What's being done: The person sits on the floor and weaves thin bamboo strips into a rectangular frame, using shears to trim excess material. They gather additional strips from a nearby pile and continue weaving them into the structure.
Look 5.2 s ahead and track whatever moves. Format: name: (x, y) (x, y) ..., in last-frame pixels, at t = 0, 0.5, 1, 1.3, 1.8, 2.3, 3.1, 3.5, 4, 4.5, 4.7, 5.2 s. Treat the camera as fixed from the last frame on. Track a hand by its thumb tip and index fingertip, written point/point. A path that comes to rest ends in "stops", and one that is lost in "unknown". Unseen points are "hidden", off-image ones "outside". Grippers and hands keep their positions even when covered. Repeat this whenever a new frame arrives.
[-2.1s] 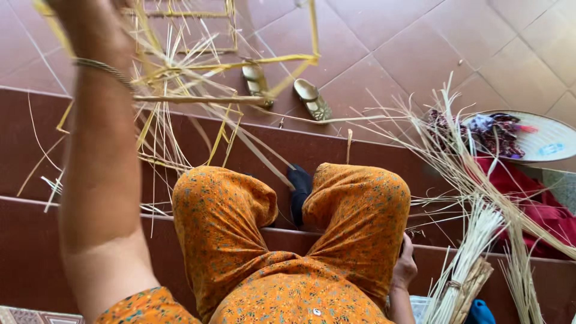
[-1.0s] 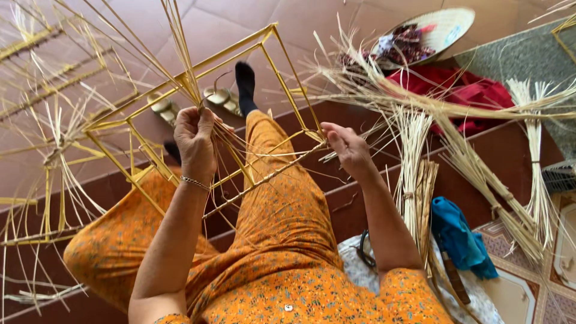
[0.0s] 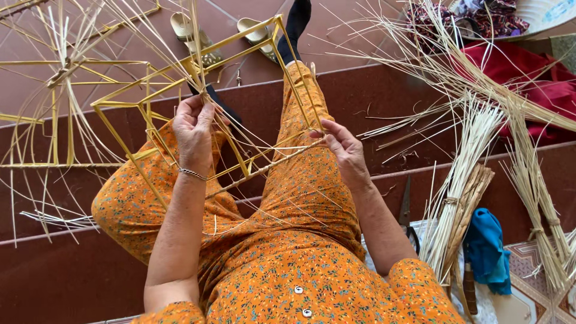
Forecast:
yellow rectangular basket frame with tied strips: (212, 108) (208, 106) (212, 106) (208, 111) (223, 123) (215, 117) (216, 114) (214, 116) (221, 120) (215, 123) (216, 123) (218, 128)
large black-handled shears: (405, 221) (405, 221) (405, 221) (405, 224) (408, 218) (384, 207) (349, 196) (402, 205) (390, 204) stops
left hand: (209, 101)/(208, 97) (251, 120)/(251, 109) (313, 136)/(312, 135) (314, 138)/(311, 137) (316, 136)/(312, 137) (318, 139)/(314, 140) (318, 139)/(314, 141) (325, 142)/(318, 136) (326, 156)/(326, 142) (321, 159)/(320, 145) (316, 131)/(313, 131) (311, 102)/(311, 97)
right hand: (328, 135)/(322, 120) (326, 140)/(321, 125) (370, 151)/(370, 143) (396, 233)/(406, 229) (403, 243)/(420, 228) (420, 237)/(376, 203) (366, 203)/(337, 197) (391, 213)/(405, 202) (390, 168)/(389, 160) (312, 101)/(313, 92) (314, 100)/(311, 94) (316, 107)/(311, 95)

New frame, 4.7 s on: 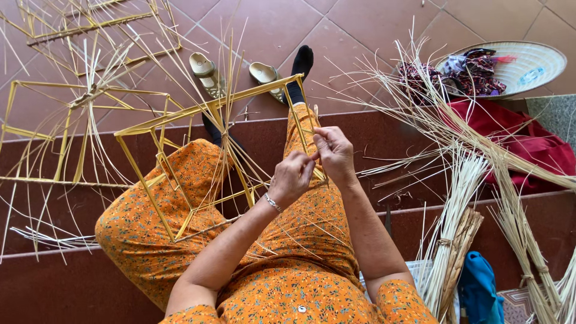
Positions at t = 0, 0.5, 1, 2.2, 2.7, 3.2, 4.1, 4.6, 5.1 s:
yellow rectangular basket frame with tied strips: (223, 151) (225, 156) (236, 159) (222, 142) (239, 98) (221, 111) (260, 142) (271, 141) (273, 138)
left hand: (315, 165)/(312, 164) (311, 138)/(311, 134) (317, 139)/(311, 130) (144, 181)/(121, 172) (144, 135)/(148, 126) (181, 80)/(192, 83) (249, 113)/(250, 116) (270, 123)/(262, 114) (274, 137)/(266, 133)
right hand: (315, 137)/(312, 131) (317, 143)/(313, 132) (317, 145)/(326, 127) (308, 118)/(305, 110) (328, 70)/(326, 58) (374, 37)/(374, 29) (317, 149)/(310, 141) (323, 155)/(316, 150) (324, 153)/(318, 144)

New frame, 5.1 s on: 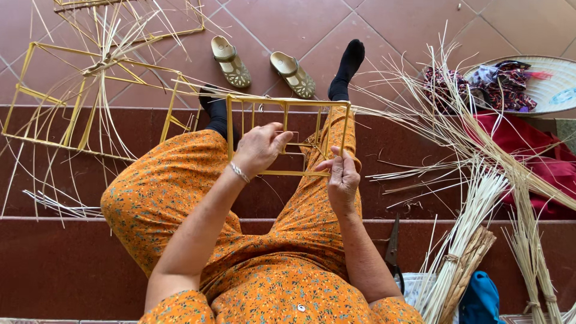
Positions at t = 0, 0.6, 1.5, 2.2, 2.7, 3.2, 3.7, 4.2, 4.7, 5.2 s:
left hand: (290, 135)/(281, 129) (290, 147)/(279, 135) (302, 177)/(303, 171) (299, 173)/(308, 173) (315, 178)/(307, 175) (323, 173)/(318, 168) (262, 176)/(256, 170) (261, 180)/(264, 176) (264, 184)/(265, 182) (233, 153)/(250, 152)
right hand: (338, 158)/(333, 148) (335, 158)/(350, 138) (311, 170)/(313, 170) (347, 167)/(349, 152) (342, 161)/(336, 162) (332, 165)/(344, 149) (299, 170)/(295, 165) (273, 179)/(274, 173) (268, 182)/(273, 180) (265, 183)/(271, 179)

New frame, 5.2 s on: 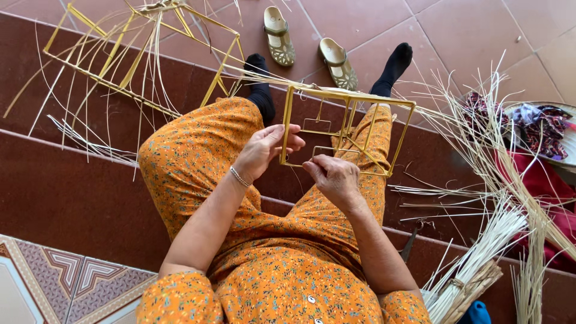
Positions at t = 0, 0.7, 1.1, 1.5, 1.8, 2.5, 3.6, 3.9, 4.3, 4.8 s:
yellow rectangular basket frame with tied strips: (345, 131) (345, 134) (344, 132) (344, 135) (342, 139) (334, 142) (329, 147) (336, 120) (374, 146) (383, 150)
left hand: (281, 128)/(296, 131) (288, 137)/(288, 137) (287, 163)/(284, 164) (283, 163)/(280, 159) (277, 128)/(290, 139) (318, 133)/(314, 117) (321, 140)/(316, 148) (329, 147)/(329, 145) (365, 156)/(366, 145) (378, 166)/(381, 155)
right hand: (305, 165)/(311, 164) (305, 167)/(309, 165) (306, 167)/(310, 164) (305, 172)/(310, 170) (302, 177)/(304, 177) (295, 187)/(301, 186) (293, 197)/(300, 196) (319, 186)/(326, 177) (376, 180)/(381, 190) (395, 164)/(400, 152)

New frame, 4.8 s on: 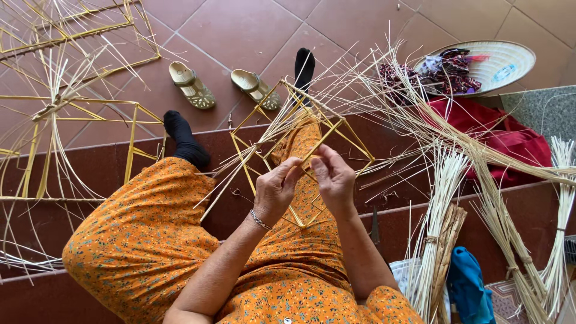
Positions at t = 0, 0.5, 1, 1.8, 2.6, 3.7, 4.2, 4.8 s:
yellow rectangular basket frame with tied strips: (299, 153) (299, 153) (293, 154) (286, 153) (267, 113) (284, 137) (287, 144) (279, 155)
left hand: (300, 169)/(299, 158) (299, 170)/(304, 170) (306, 170)/(305, 172) (297, 170)/(297, 163) (177, 158)/(161, 142) (212, 183)/(218, 180) (224, 168)/(225, 158) (268, 181)/(268, 179)
right hand: (314, 160)/(316, 147) (313, 149)/(305, 152) (336, 119)/(317, 125) (298, 146)/(286, 151) (356, 93)/(356, 124) (324, 177)/(327, 171) (317, 166)/(316, 160) (330, 143)/(325, 135)

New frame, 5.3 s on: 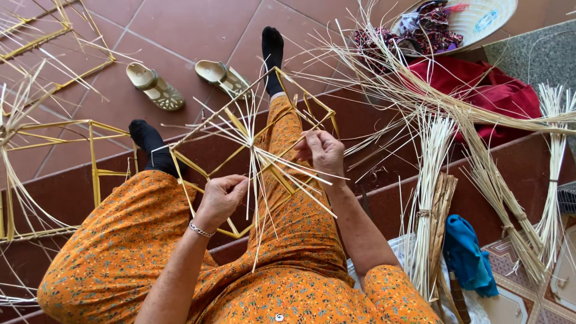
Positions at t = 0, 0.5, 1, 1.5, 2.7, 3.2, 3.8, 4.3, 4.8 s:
yellow rectangular basket frame with tied strips: (254, 151) (255, 158) (265, 155) (257, 148) (259, 142) (253, 153) (223, 148) (194, 163) (200, 167)
small bunch of loose bamboo strips: (376, 138) (376, 138) (376, 138) (376, 138) (376, 138) (376, 138) (376, 138) (376, 138) (390, 143)
left hand: (247, 183)/(250, 182) (249, 184)/(251, 190) (242, 176)/(249, 179) (244, 170)/(246, 173) (249, 195)/(248, 187) (236, 198)/(243, 203) (175, 176)/(171, 169) (162, 195)/(157, 189) (180, 207)/(176, 199)
right hand: (309, 132)/(302, 137) (312, 116)/(302, 115) (275, 132)/(267, 120) (270, 138)/(259, 130) (280, 157)/(281, 152) (267, 163)/(272, 157) (367, 143)/(387, 149) (372, 133)/(407, 148) (385, 136)/(394, 137)

